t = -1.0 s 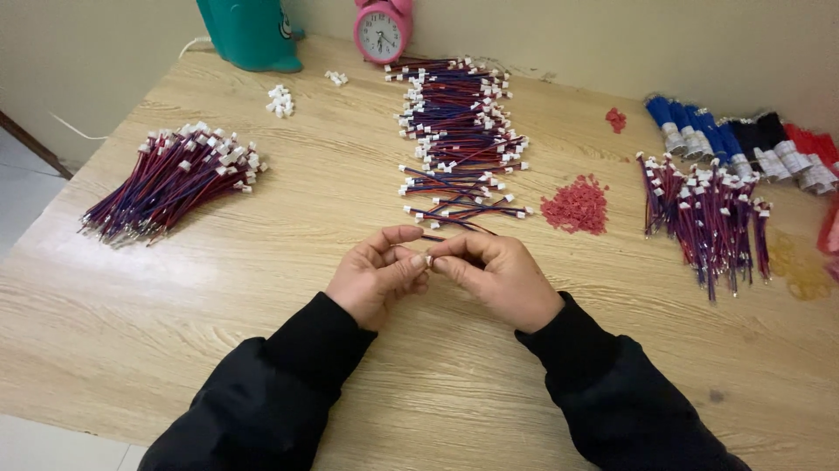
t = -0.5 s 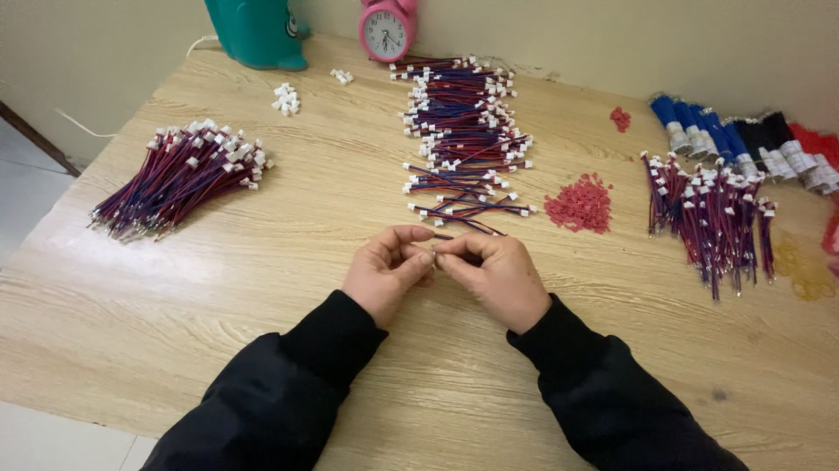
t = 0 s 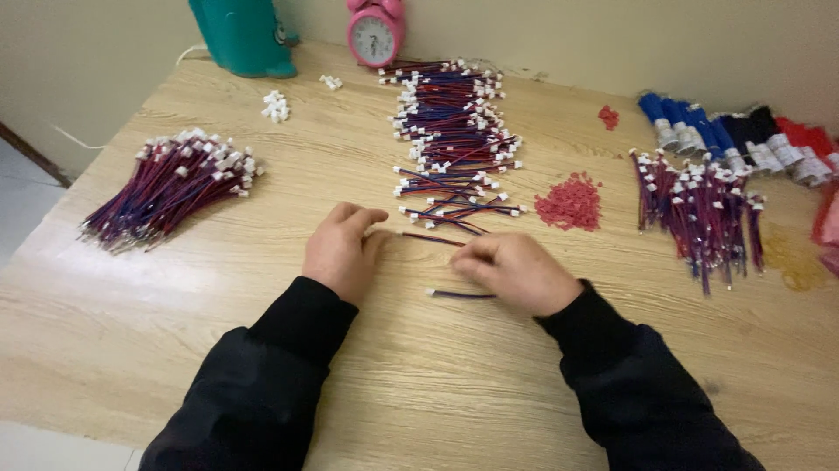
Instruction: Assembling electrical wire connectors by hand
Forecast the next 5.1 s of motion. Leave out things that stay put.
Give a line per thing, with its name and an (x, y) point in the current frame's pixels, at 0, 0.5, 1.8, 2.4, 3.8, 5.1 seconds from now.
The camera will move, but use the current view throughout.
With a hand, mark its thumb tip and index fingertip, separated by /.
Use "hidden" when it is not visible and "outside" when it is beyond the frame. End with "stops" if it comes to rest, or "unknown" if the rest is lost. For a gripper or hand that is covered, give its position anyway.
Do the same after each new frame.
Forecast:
red and blue wire with white connectors: (439, 239) (451, 217) (464, 216) (463, 219) (462, 220) (441, 201)
left hand: (385, 232)/(384, 216) (403, 233)/(405, 225) (424, 236)/(422, 221) (420, 232)/(421, 221) (417, 230)/(418, 220) (414, 222)/(418, 214)
right hand: (459, 265)/(454, 257) (566, 230)/(568, 219) (545, 223)/(546, 218) (554, 217)/(546, 210) (537, 229)/(544, 228) (434, 230)/(432, 211)

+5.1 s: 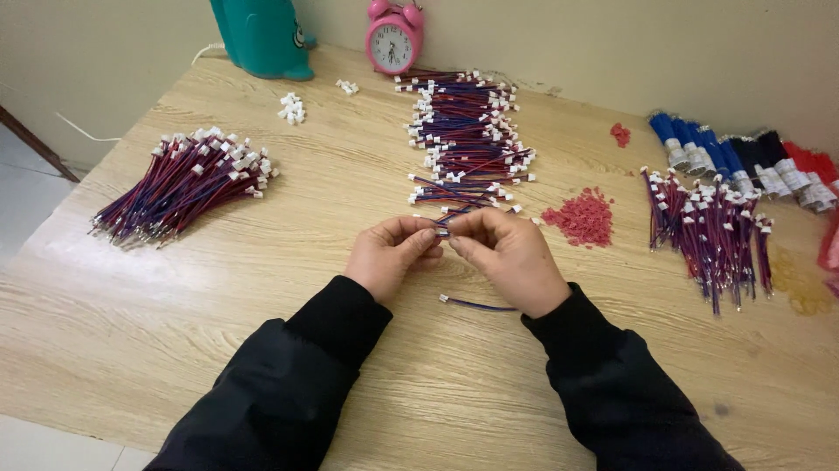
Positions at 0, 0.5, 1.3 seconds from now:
right hand: (451, 241)/(450, 222) (446, 240)/(445, 232) (439, 249)/(440, 245)

